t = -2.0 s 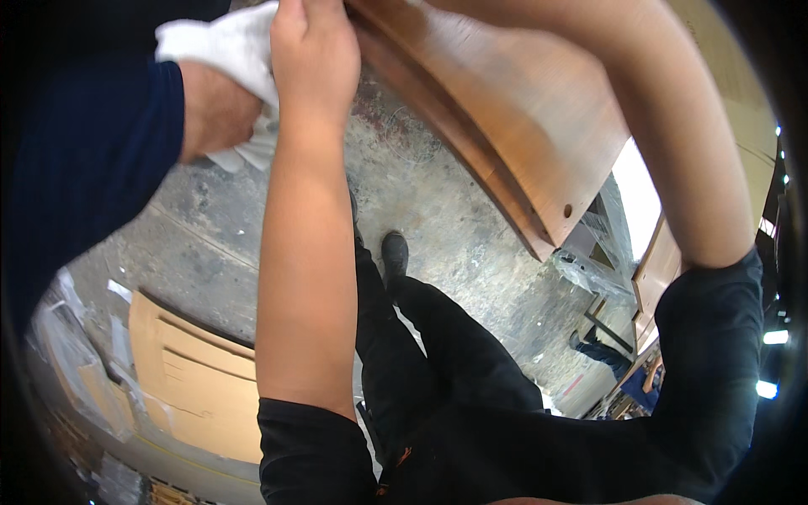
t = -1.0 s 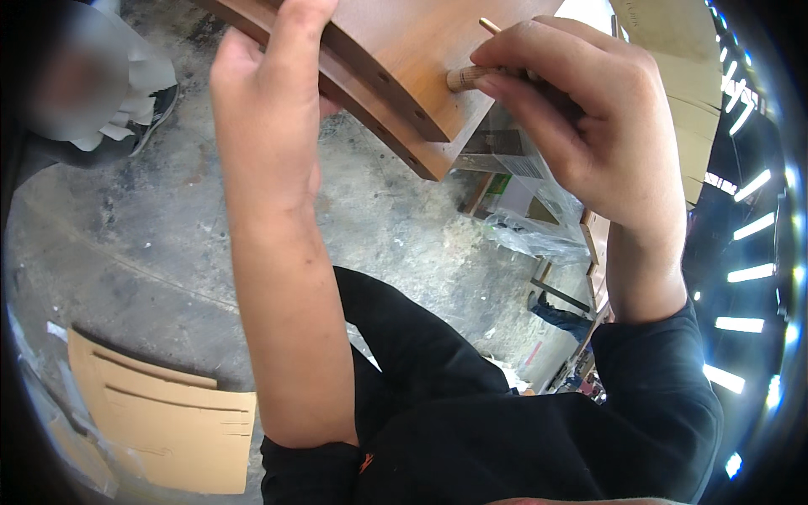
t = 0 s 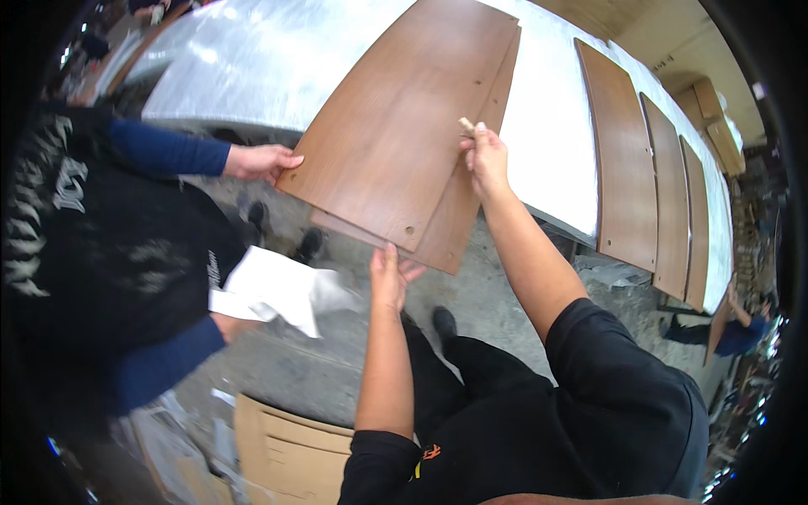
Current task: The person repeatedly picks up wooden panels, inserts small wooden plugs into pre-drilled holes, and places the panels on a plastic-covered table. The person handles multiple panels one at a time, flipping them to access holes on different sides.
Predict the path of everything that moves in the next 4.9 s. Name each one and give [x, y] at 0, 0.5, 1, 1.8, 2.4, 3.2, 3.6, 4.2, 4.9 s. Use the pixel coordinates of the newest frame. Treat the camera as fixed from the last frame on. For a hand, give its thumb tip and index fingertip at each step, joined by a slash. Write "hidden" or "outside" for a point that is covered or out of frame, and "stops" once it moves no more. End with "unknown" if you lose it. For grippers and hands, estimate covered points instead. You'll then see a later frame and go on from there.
brown wooden panel: [398, 126] [123, 7] stops
brown wooden panel: [457, 208] [443, 149] [443, 134] [450, 109] [464, 127] [449, 156] [422, 211] [417, 243] [481, 212]
small wooden plugs: [468, 126] [517, 155] [460, 27] [507, 45] [541, 62] [520, 137] [506, 157] [501, 126] [315, 268]
left hand: [390, 241]/[395, 237] [390, 271]/[390, 267] [339, 332]/[344, 327] [333, 330]/[341, 342] [330, 326]/[335, 336] [320, 337]/[328, 331] [324, 330]/[330, 323] [348, 313]/[355, 298] [366, 293]/[372, 287]
right hand: [477, 121]/[463, 128] [519, 155]/[519, 154] [468, 25]/[471, 25] [458, 12]/[464, 9] [544, 60]/[550, 60] [529, 129]/[525, 124] [511, 158]/[514, 152] [496, 128]/[508, 126] [313, 269]/[315, 260]

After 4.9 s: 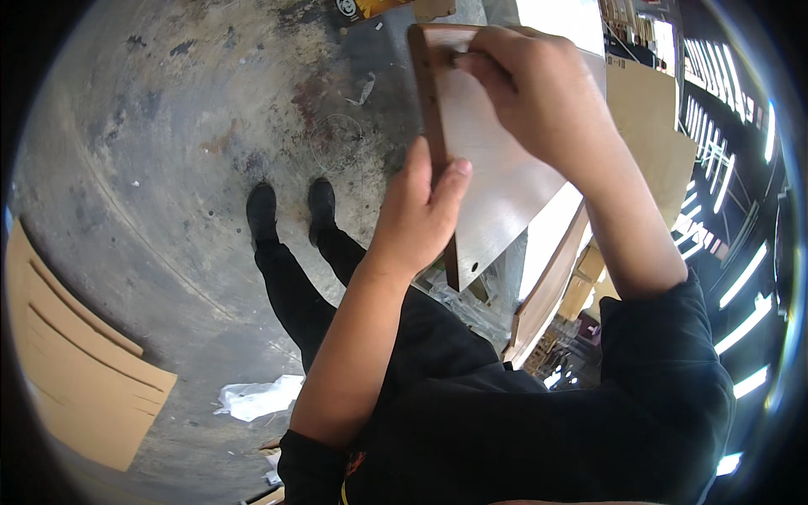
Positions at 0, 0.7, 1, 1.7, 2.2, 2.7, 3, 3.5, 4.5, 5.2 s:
brown wooden panel: [499, 177] [518, 144] [505, 160] [492, 133] [539, 122] [550, 9] outside stops
brown wooden panel: [553, 278] [553, 278] [553, 278] [553, 278] [553, 278] [553, 278] [553, 278] [553, 278] [564, 265] [546, 289]
small wooden plugs: [460, 58] [499, 233] [486, 269] [522, 271] [559, 166] [579, 46] [575, 73] hidden hidden hidden
left hand: [464, 163]/[445, 157] [463, 166]/[447, 165] [465, 166]/[450, 164] [454, 197]/[434, 186] [331, 264]/[319, 243] outside/[335, 6] [461, 67]/[399, 82] [548, 207]/[540, 212] [500, 285]/[485, 285] [492, 331]/[481, 322]
right hand: [468, 58]/[477, 53] [516, 238]/[513, 222] [490, 282]/[493, 270] [532, 274]/[532, 275] [565, 173]/[554, 177] [585, 52]/[573, 50] [577, 80]/[573, 78] [570, 235]/[572, 230] [497, 348]/[492, 345] [493, 357]/[480, 360]

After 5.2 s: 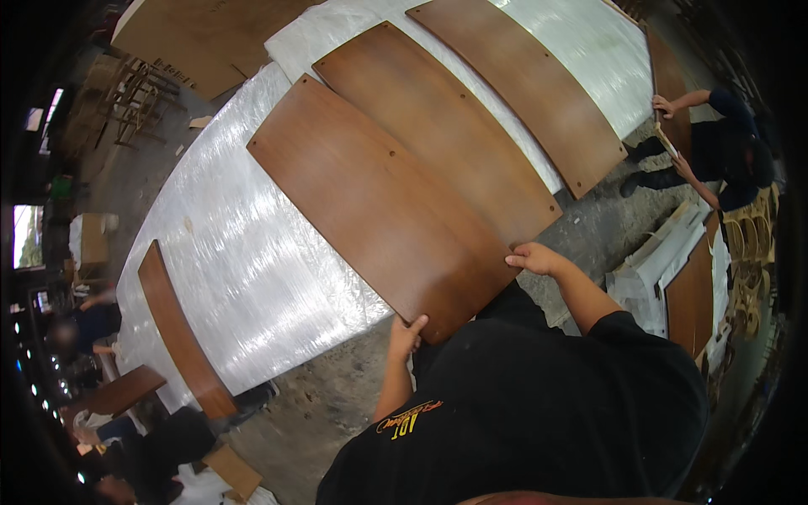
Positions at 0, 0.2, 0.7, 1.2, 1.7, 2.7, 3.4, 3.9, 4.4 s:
brown wooden panel: [379, 208] [403, 200] [424, 153] [431, 144] [414, 204] [228, 282] [215, 272] [234, 263] [239, 258]
brown wooden panel: [448, 133] [448, 133] [448, 133] [450, 113] [433, 177] [239, 277] [218, 270] [224, 265] [227, 262]
left hand: [425, 315]/[420, 315] [438, 302]/[430, 307] [454, 249]/[437, 261] [475, 255]/[468, 274] [431, 337]/[428, 342] [234, 325]/[240, 314] [232, 315]/[223, 321] [237, 314]/[226, 314] [234, 311]/[226, 310]
right hand: [505, 260]/[514, 265] [525, 250]/[537, 254] [541, 208]/[544, 212] [539, 208]/[540, 222] [474, 190]/[476, 210] [221, 342]/[253, 335] [181, 172]/[183, 168] [182, 182]/[184, 176] [175, 182]/[179, 168]

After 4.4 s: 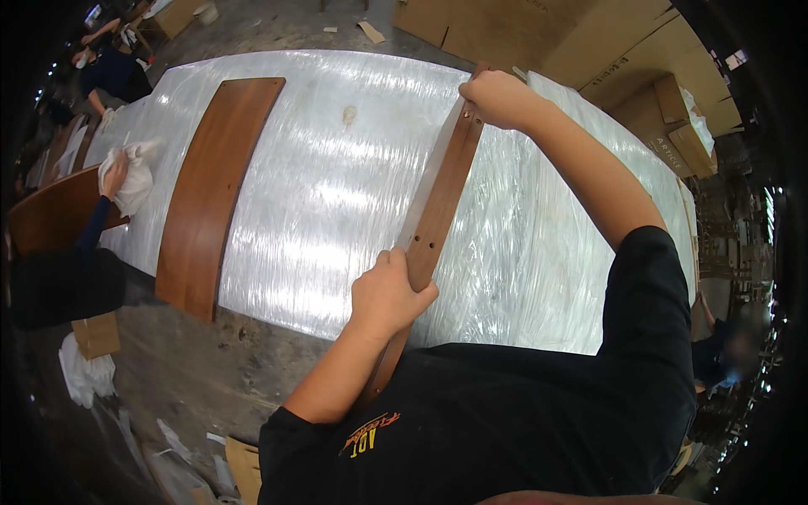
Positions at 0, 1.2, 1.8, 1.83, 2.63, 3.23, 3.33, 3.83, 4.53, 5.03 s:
right hand: [466, 104]/[479, 101] [476, 103]/[478, 100] [486, 103]/[491, 99] [488, 109]/[491, 105] [482, 105]/[498, 110] [480, 109]/[491, 110] [478, 112]/[488, 108] [486, 111]/[494, 112] [480, 114]/[497, 118] [484, 110]/[490, 107]

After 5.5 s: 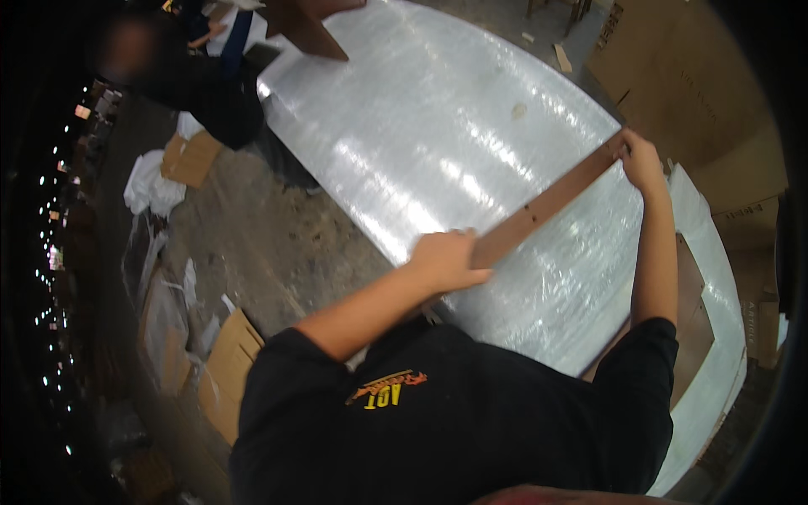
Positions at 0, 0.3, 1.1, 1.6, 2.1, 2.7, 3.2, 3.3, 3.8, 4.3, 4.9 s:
brown wooden panel: [524, 210] [507, 216] [513, 222] [493, 233] [507, 227] [517, 220] [510, 224] [511, 226] [512, 225] [513, 225] [505, 227]
brown wooden panel: [532, 221] [513, 229] [523, 229] [502, 243] [516, 237] [528, 232] [519, 235] [520, 236] [521, 237] [521, 237] [512, 239]
small wooden plugs: hidden hidden [432, 272] [421, 285] [428, 286] [426, 285] [425, 285] [425, 285] hidden hidden [431, 280]
left hand: [484, 279]/[466, 248] [399, 324]/[374, 308] [414, 318]/[395, 301] [420, 315]/[405, 301] [423, 315]/[409, 299] [423, 313]/[402, 293] [426, 312]/[411, 295] [427, 313]/[413, 297] [423, 320]/[404, 301] [426, 312]/[409, 295] [424, 311]/[408, 293]
right hand: [624, 148]/[624, 142] [621, 131]/[628, 132] [442, 267]/[438, 259] [430, 286]/[429, 282] [424, 297]/[443, 285] [429, 281]/[445, 273] [432, 287]/[441, 284] [435, 289]/[443, 285] [435, 285]/[451, 279] [420, 292]/[446, 281] [432, 285]/[449, 278]

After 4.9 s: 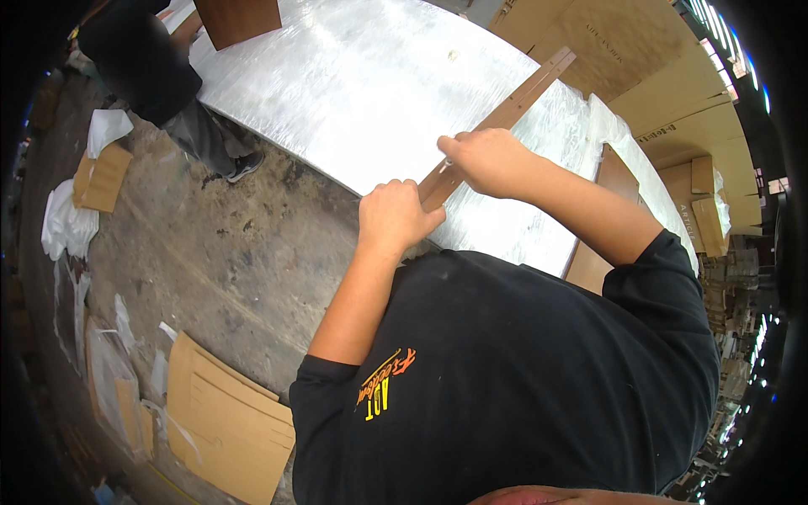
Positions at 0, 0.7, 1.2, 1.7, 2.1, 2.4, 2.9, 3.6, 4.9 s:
brown wooden panel: [501, 110] [502, 110] [490, 123] [495, 118] [493, 122] [497, 121] [500, 115] [484, 185] [478, 162]
brown wooden panel: [510, 119] [511, 118] [499, 131] [504, 127] [502, 131] [505, 130] [507, 125] [518, 218] [513, 215]
small wooden plugs: [444, 167] hidden hidden hidden hidden hidden hidden [558, 156] [468, 202]
left hand: [436, 210]/[410, 200] [435, 213]/[410, 204] [435, 214]/[408, 206] [437, 212]/[409, 205] [438, 213]/[408, 205] [438, 213]/[406, 207] [437, 215]/[405, 208] [384, 222]/[366, 233] [467, 188]/[474, 188]
right hand: [448, 170]/[462, 161] [453, 166]/[459, 159] [463, 187]/[477, 169] [448, 182]/[468, 173] [458, 182]/[468, 167] [446, 187]/[474, 178] [472, 191]/[467, 182] [559, 160]/[552, 167] [539, 236]/[551, 226]

